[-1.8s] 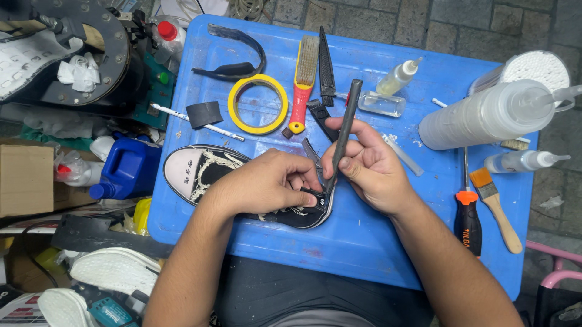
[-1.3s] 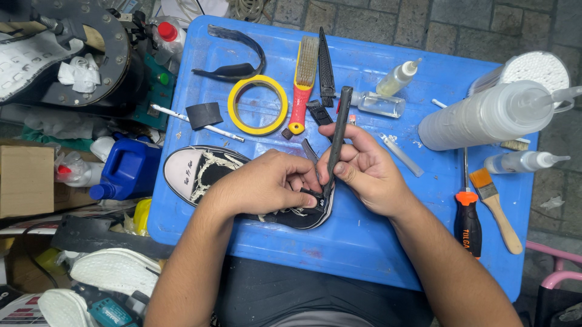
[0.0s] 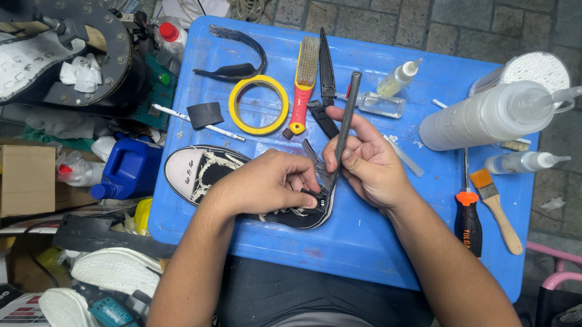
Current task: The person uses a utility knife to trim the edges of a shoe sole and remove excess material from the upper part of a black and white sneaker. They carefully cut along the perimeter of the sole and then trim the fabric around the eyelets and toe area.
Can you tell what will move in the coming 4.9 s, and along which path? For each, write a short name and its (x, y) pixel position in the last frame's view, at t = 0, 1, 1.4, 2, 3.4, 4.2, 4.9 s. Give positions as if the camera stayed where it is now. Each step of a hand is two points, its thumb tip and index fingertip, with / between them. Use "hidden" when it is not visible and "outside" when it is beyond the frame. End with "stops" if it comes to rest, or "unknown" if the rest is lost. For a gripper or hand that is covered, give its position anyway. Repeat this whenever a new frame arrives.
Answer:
gray and red utility knife: (345, 130) (354, 116) (406, 177) (375, 243) (336, 259) (330, 260) (380, 114)
left hand: (313, 208)/(312, 193) (312, 209)/(307, 195) (319, 197)/(313, 186) (325, 177)/(308, 180) (325, 183)/(309, 183) (325, 181)/(316, 175) (321, 187)/(317, 170)
right hand: (344, 153)/(332, 110) (350, 142)/(341, 100) (369, 171)/(400, 157) (357, 221)/(362, 200) (327, 239)/(330, 227) (321, 240)/(328, 234) (383, 115)/(377, 83)

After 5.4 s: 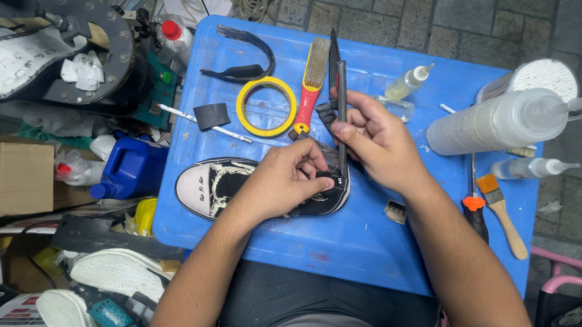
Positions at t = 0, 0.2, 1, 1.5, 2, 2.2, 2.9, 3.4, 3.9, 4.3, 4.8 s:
black and white canvas sneaker: (261, 186) (262, 186) (262, 187) (262, 187) (261, 186) (262, 185) (267, 189) (273, 208) (285, 212) (289, 212) (271, 205)
gray and red utility knife: (342, 120) (342, 121) (337, 123) (335, 122) (358, 95) (384, 133) (388, 177) stops
left hand: (331, 186)/(319, 173) (330, 187)/(319, 173) (330, 186)/(318, 175) (331, 187)/(319, 175) (330, 188)/(326, 172) (326, 195)/(341, 168) (311, 180)/(309, 168) (347, 228)/(320, 171) (347, 221)/(333, 175) (344, 214)/(331, 170) (317, 196)/(323, 155)
right hand: (337, 129)/(330, 94) (337, 129)/(330, 97) (332, 127)/(325, 100) (329, 130)/(325, 91) (353, 111)/(351, 70) (371, 134)/(379, 106) (330, 162)/(330, 150) (366, 165)/(365, 138) (418, 136)/(410, 163) (462, 118)/(434, 160) (423, 131)/(371, 138)

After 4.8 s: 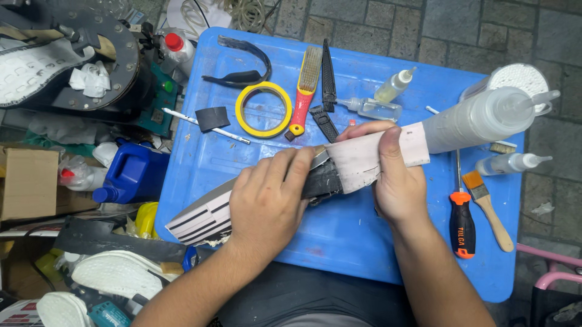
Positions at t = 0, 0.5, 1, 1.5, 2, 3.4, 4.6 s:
black and white canvas sneaker: (264, 198) (264, 183) (267, 175) (263, 178) (265, 179) (252, 180) (251, 183)
gray and red utility knife: (374, 172) (374, 172) (374, 172) (383, 177) (431, 186) (374, 203) (372, 197)
left hand: (308, 191)/(311, 151) (351, 172)/(342, 135) (348, 151)/(340, 132) (339, 143)/(331, 128) (346, 132)/(338, 125) (346, 156)/(331, 136) (347, 151)/(332, 138)
right hand: (401, 125)/(356, 135) (394, 127)/(368, 125) (384, 156)/(391, 157) (377, 197)/(395, 188) (409, 195)/(413, 188) (348, 187)/(357, 177) (345, 184)/(354, 175)

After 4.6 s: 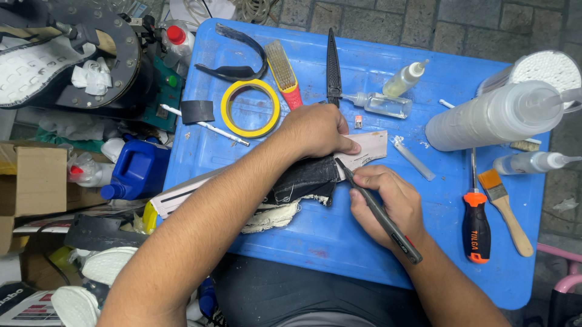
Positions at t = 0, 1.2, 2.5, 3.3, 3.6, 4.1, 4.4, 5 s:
right hand: (352, 191)/(361, 182) (359, 198)/(370, 195) (364, 190)/(371, 183) (352, 188)/(359, 181) (355, 193)/(364, 187) (350, 186)/(357, 177) (348, 194)/(357, 188) (354, 198)/(364, 193)

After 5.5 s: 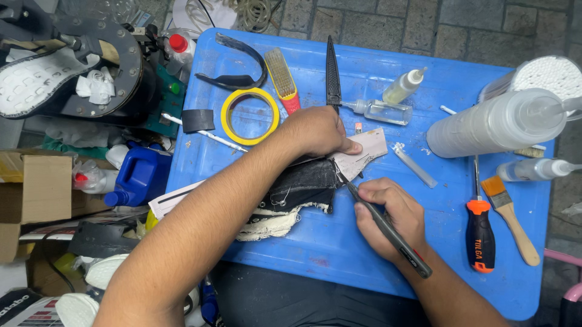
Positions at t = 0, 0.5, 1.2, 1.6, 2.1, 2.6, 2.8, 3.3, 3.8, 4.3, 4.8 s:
gray and red utility knife: (385, 226) (378, 212) (380, 216) (375, 212) (385, 220) (398, 232) (384, 219) (373, 210) (371, 222) (374, 239) (370, 234)
left hand: (358, 153)/(335, 148) (359, 155)/(339, 148) (360, 154)/(340, 146) (359, 151)/(340, 142) (357, 154)/(335, 148) (344, 165)/(334, 148) (344, 165)/(334, 148) (349, 160)/(336, 145) stops
right hand: (357, 204)/(367, 197) (351, 193)/(360, 183) (351, 198)/(360, 191) (344, 193)/(351, 185) (356, 204)/(362, 195) (366, 206)/(374, 196) (353, 198)/(361, 186) (344, 194)/(351, 182) (341, 205)/(350, 197) (345, 218)/(357, 211) (341, 210)/(354, 205)

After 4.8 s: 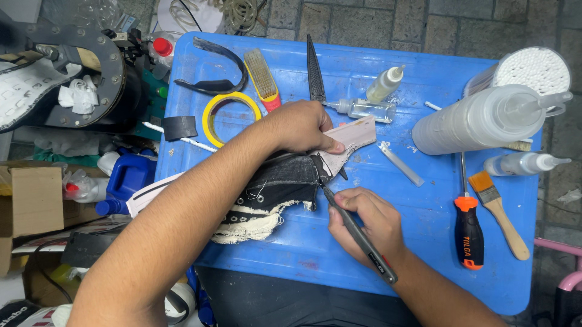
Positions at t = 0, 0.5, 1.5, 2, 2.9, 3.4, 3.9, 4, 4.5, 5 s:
black and white canvas sneaker: (236, 193) (234, 189) (250, 192) (245, 202) (249, 236) (228, 211) (238, 200) (239, 199) (239, 210) (239, 213)
gray and red utility knife: (358, 234) (377, 233) (402, 239) stops
left hand: (340, 153)/(322, 143) (342, 152)/(330, 145) (343, 171)/(295, 139) (322, 197)/(297, 142) (335, 250)/(309, 175) (306, 249)/(311, 182) (298, 258)/(309, 223) (309, 263)/(308, 224) (330, 272)/(306, 198) (323, 261)/(304, 203)
right hand: (332, 210)/(343, 205) (347, 211)/(354, 200) (335, 257)/(323, 229) (324, 154)/(326, 138) (339, 169)/(332, 184) (325, 249)/(348, 222) (325, 246)/(336, 270) (318, 240)/(329, 257) (322, 256)/(325, 202) (337, 249)/(312, 209)

